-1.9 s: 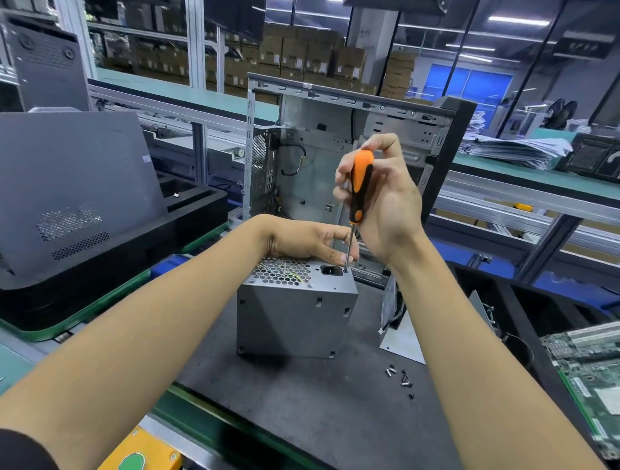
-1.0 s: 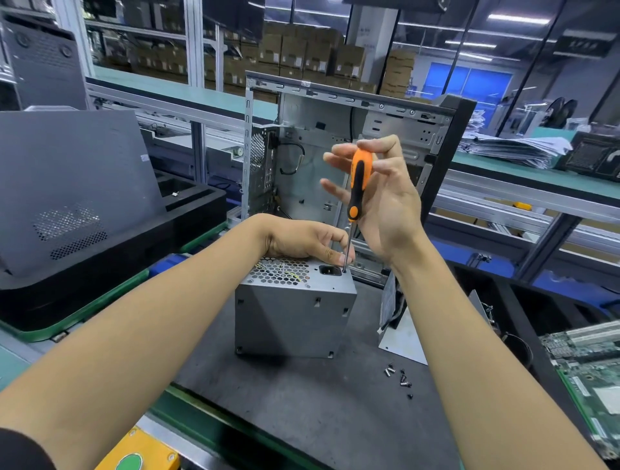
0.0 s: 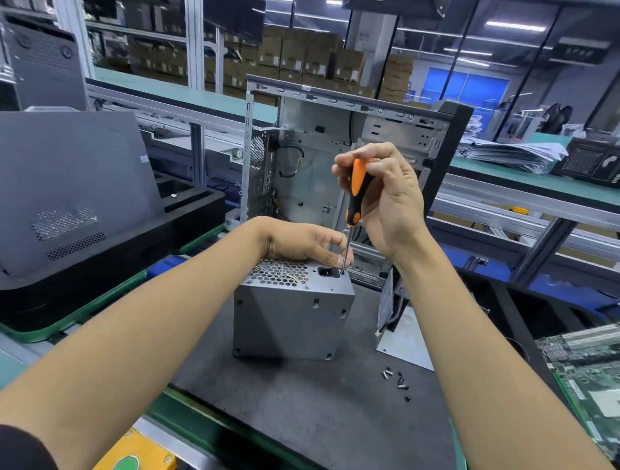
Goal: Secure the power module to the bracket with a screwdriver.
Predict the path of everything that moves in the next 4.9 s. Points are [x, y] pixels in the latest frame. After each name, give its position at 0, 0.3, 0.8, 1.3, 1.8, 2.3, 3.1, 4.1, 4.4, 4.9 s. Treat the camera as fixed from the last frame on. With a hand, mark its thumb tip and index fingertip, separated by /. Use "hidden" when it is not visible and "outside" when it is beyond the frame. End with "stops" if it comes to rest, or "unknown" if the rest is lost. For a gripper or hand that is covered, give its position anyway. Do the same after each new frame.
orange and black screwdriver: [355, 205] [367, 206] [368, 205] [360, 206] [367, 204] [360, 203] [356, 203] [357, 209] [355, 210] [474, 249]
left hand: [341, 265]/[350, 263] [343, 266]/[349, 263] [345, 264]/[348, 261] [343, 264]/[340, 262] [342, 263]/[341, 261] [343, 266]/[344, 261] [339, 265]/[345, 260] [347, 269]/[351, 265] [352, 271]/[344, 262] [400, 369]/[407, 344]
right hand: [359, 168]/[353, 159] [357, 173]/[372, 161] [378, 172]/[368, 162] [349, 171]/[374, 159] [372, 169]/[365, 166] [370, 161]/[356, 155] [345, 174]/[364, 163] [350, 184]/[366, 176] [344, 184]/[363, 171] [480, 219]/[489, 215]

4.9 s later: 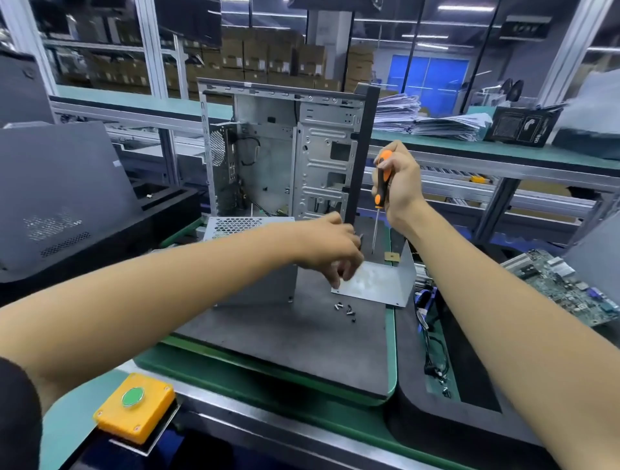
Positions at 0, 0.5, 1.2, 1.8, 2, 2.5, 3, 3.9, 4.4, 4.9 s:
orange and black screwdriver: [380, 194] [386, 211] [346, 136] [287, 147] [281, 147] [276, 149] [272, 150] [270, 166] stops
small screw: hidden hidden [301, 186] [265, 200] [265, 204] [265, 209] [267, 211] [271, 229] [269, 227] [265, 225]
left hand: [339, 294]/[346, 277] [350, 325]/[354, 315] [302, 202]/[298, 199] [267, 202]/[268, 200] [264, 206]/[265, 206] [265, 207]/[266, 207] [267, 211]/[263, 212] [266, 230]/[264, 227] [267, 226]/[266, 228] [270, 220]/[270, 223]
right hand: [381, 171]/[384, 166] [389, 191]/[392, 187] [356, 110]/[358, 115] [288, 125]/[295, 120] [282, 122]/[288, 114] [275, 125]/[277, 115] [267, 126]/[273, 115] [263, 145]/[265, 132] [260, 143]/[262, 136] [259, 148]/[260, 130]

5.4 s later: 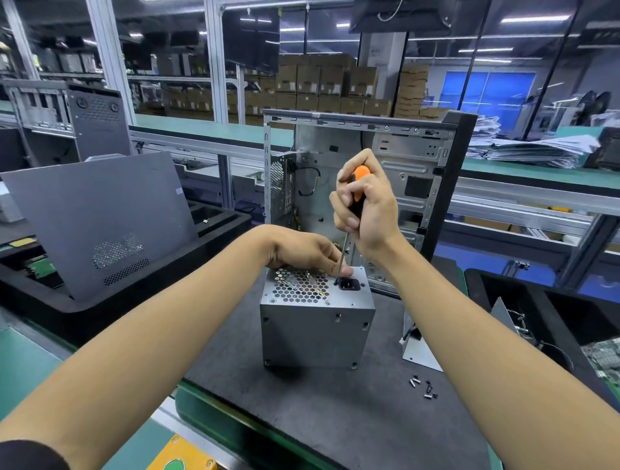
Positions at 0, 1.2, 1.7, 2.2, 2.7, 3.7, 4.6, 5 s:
orange and black screwdriver: [353, 213] [336, 216] [337, 216] [328, 218] [333, 220] [327, 222] [334, 221] [333, 222]
left hand: [358, 273]/[337, 282] [349, 273]/[355, 269] [348, 270]/[353, 264] [348, 271]/[350, 270] [347, 270]/[345, 269] stops
right hand: [345, 193]/[345, 180] [337, 178]/[317, 175] [337, 177]/[310, 179] [327, 188]/[308, 180] [324, 189]/[314, 186] [308, 202]/[315, 179] [321, 192]/[330, 182] [325, 187]/[322, 183]

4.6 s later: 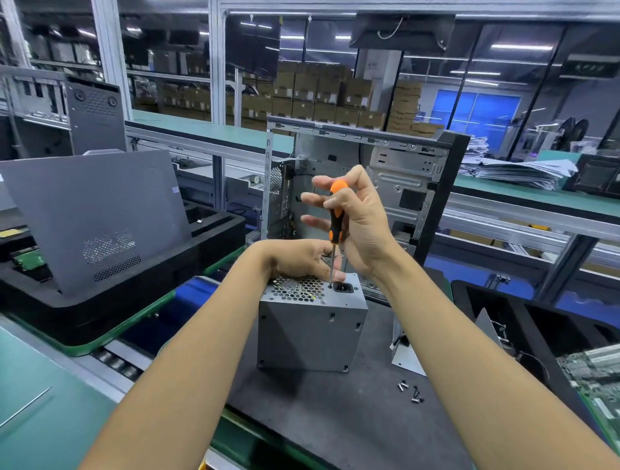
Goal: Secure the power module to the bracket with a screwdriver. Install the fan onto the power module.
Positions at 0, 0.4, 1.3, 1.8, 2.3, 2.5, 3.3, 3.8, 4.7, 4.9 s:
orange and black screwdriver: [335, 228] [334, 229] [329, 226] [331, 228] [352, 242] [369, 245] [448, 282] [454, 319] hidden hidden
grey metal power module: [310, 320] [311, 319] [311, 318] [311, 317] [309, 317] [309, 319] [314, 344] stops
black cooling fan: [411, 332] [411, 332] [411, 332] [411, 332] [411, 332] [411, 332] [411, 332] [423, 317] [340, 270] [311, 258]
left hand: [346, 278]/[338, 272] [346, 278]/[337, 271] [345, 276]/[336, 272] [346, 278]/[340, 271] [338, 280]/[344, 277] [338, 285]/[356, 269] [405, 310]/[386, 307] [432, 299]/[431, 287] [331, 268]/[343, 256] [303, 268]/[307, 254]
right hand: [324, 200]/[334, 191] [328, 195]/[326, 191] [328, 193]/[316, 183] [322, 195]/[311, 176] [350, 216]/[334, 202] [357, 217]/[372, 204] [443, 259]/[451, 255] [456, 293]/[454, 286] [368, 283]/[371, 277] [338, 294]/[338, 281]

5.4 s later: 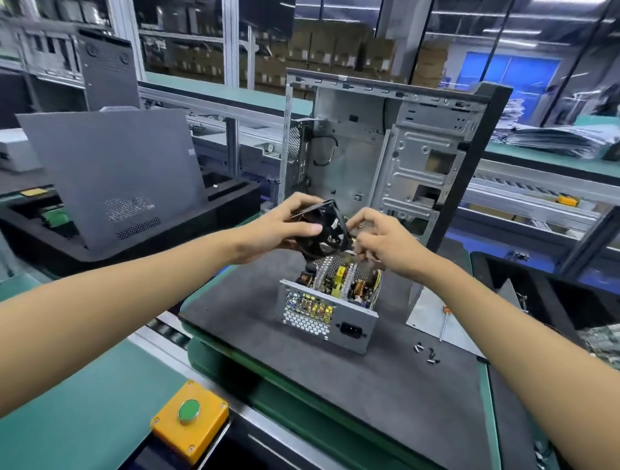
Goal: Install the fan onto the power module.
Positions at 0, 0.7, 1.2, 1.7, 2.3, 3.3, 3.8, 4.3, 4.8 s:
grey metal power module: [331, 302] [331, 302] [331, 302] [331, 302] [331, 302] [331, 302] [331, 302] [312, 304] [318, 306]
black cooling fan: [323, 231] [315, 273] [316, 268] [321, 226] [316, 235] [308, 291] [306, 304] [284, 295] [288, 298]
left hand: [321, 228]/[323, 212] [321, 273]/[331, 261] [320, 255]/[325, 246] [304, 245]/[302, 227] [325, 278]/[316, 214] [319, 281]/[333, 277] [324, 289]/[322, 285] [309, 288]/[312, 285] [340, 284]/[330, 279]
right hand: [361, 239]/[350, 233] [355, 265]/[351, 262] [354, 255]/[340, 255] [352, 241]/[347, 224] [352, 250]/[331, 241] [359, 287]/[363, 283] [351, 286]/[351, 294] [326, 286]/[313, 281] [323, 272]/[322, 255]

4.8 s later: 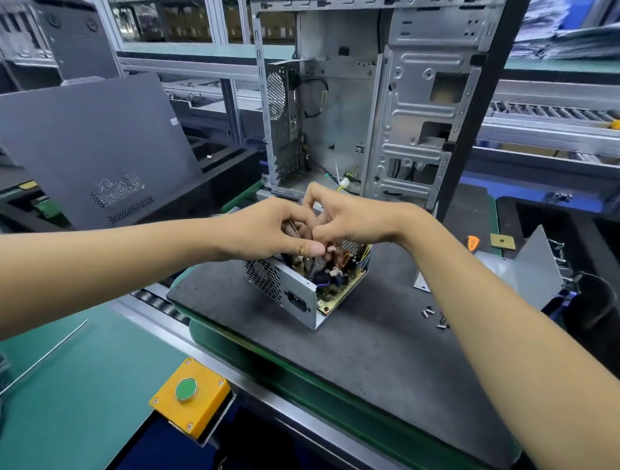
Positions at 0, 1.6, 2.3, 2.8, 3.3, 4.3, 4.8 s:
grey metal power module: [308, 276] [306, 281] [306, 281] [306, 281] [302, 275] [327, 266] [328, 266]
black cooling fan: [266, 271] [275, 271] [275, 271] [275, 271] [275, 271] [297, 280] [299, 276]
left hand: [327, 250]/[319, 245] [322, 300]/[327, 298] [322, 299]/[324, 294] unknown
right hand: [311, 238]/[309, 219] [299, 216]/[298, 212] [300, 217]/[298, 208] [305, 214]/[297, 210] [306, 214]/[306, 208] [342, 205]/[330, 201] [341, 216]/[341, 218]

